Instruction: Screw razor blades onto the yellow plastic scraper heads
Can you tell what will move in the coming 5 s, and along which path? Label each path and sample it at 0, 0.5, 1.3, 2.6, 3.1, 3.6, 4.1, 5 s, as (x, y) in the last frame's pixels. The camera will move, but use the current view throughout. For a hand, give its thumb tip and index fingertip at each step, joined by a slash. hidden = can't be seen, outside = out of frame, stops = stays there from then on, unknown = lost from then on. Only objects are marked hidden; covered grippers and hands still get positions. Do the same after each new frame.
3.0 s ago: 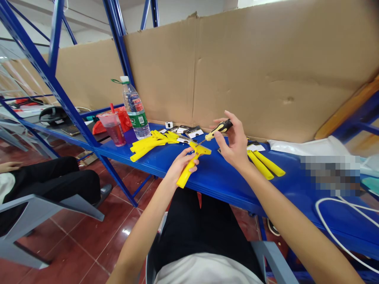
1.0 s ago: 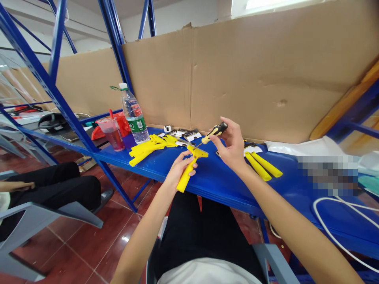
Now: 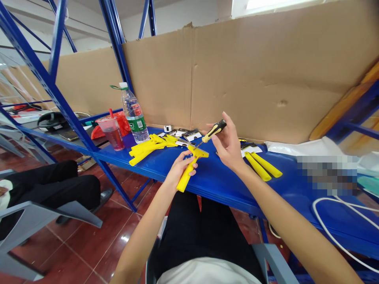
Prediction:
yellow plastic scraper: (189, 169) (190, 169) (190, 170) (191, 169) (189, 170) (170, 157) (173, 155) (177, 157)
black and yellow screwdriver: (210, 135) (210, 136) (212, 135) (213, 135) (210, 137) (196, 117) (195, 124) (189, 129)
left hand: (197, 157)/(191, 152) (197, 157)/(191, 152) (199, 158)/(192, 153) (199, 158)/(191, 153) (197, 158)/(189, 153) (174, 148)/(167, 146) (175, 146)/(169, 145) (182, 148)/(177, 149)
right hand: (212, 139)/(221, 113) (210, 140)/(220, 114) (211, 137)/(222, 112) (210, 137)/(221, 116) (206, 137)/(212, 124) (191, 120)/(191, 108) (193, 128)/(191, 122) (186, 132)/(186, 129)

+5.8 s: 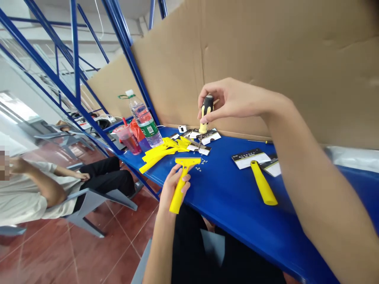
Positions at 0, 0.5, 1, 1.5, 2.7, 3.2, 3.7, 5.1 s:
yellow plastic scraper: (182, 181) (198, 190) stops
black and yellow screwdriver: (205, 120) (206, 131) (204, 137) stops
left hand: (184, 168)/(180, 164) (196, 173)/(192, 169) stops
right hand: (200, 128)/(203, 113) (201, 138)/(203, 122) (199, 144)/(200, 129) (199, 146)/(200, 131) (200, 144)/(203, 129) (197, 142)/(201, 128) (198, 142)/(202, 127) (200, 144)/(202, 129)

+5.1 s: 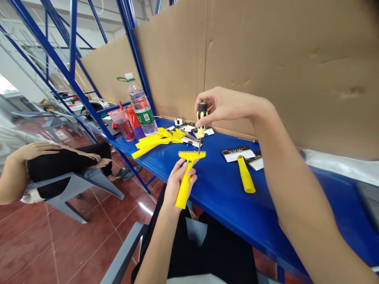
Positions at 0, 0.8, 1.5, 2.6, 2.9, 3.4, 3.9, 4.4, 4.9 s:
yellow plastic scraper: (187, 177) (188, 175) (178, 174) (176, 174) (176, 173) (174, 173) stops
black and yellow screwdriver: (201, 125) (201, 129) (185, 142) (194, 138) (198, 137) (197, 137) (196, 135) (192, 137) (190, 138)
left hand: (189, 162)/(186, 157) (190, 161)/(185, 157) (183, 161)/(181, 157) (179, 161)/(177, 155) (179, 161)/(176, 155) (178, 161)/(174, 154) stops
right hand: (195, 131)/(198, 118) (194, 135)/(199, 120) (181, 144)/(179, 142) (192, 140)/(189, 133) (193, 136)/(195, 133) (196, 140)/(194, 131) (193, 142)/(194, 130) (185, 143)/(189, 132) (186, 145)/(187, 134)

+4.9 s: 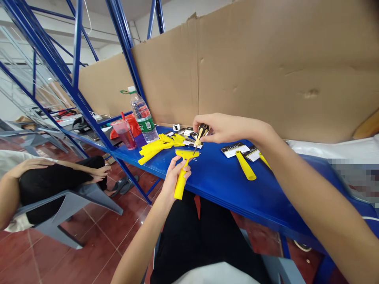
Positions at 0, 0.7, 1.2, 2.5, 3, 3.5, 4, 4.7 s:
right hand: (197, 142)/(195, 134) (195, 142)/(192, 133) (198, 138)/(196, 132) (201, 140)/(200, 131) (201, 141)/(201, 134) (200, 144)/(207, 138) stops

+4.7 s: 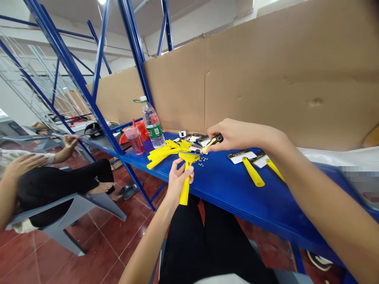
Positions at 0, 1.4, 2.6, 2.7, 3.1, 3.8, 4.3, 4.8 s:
yellow plastic scraper: (187, 175) (167, 166) (193, 179) (196, 180) (191, 166) (185, 171) (185, 170) (176, 165)
black and yellow screwdriver: (211, 143) (227, 146) (225, 152) (226, 155) (231, 149) (231, 152) (231, 153) (235, 156)
left hand: (194, 167)/(184, 161) (171, 158)/(161, 153) (201, 174)/(203, 166) (205, 177)/(206, 169) (200, 168)/(197, 163) (186, 158)/(194, 162) (185, 156)/(197, 157) (176, 152)/(185, 153)
right hand: (206, 151)/(218, 146) (227, 143)/(227, 154) (215, 160)/(221, 158) (214, 164)/(222, 160) (220, 155)/(228, 155) (220, 155)/(223, 157) (219, 156)/(224, 158) (222, 152)/(226, 162)

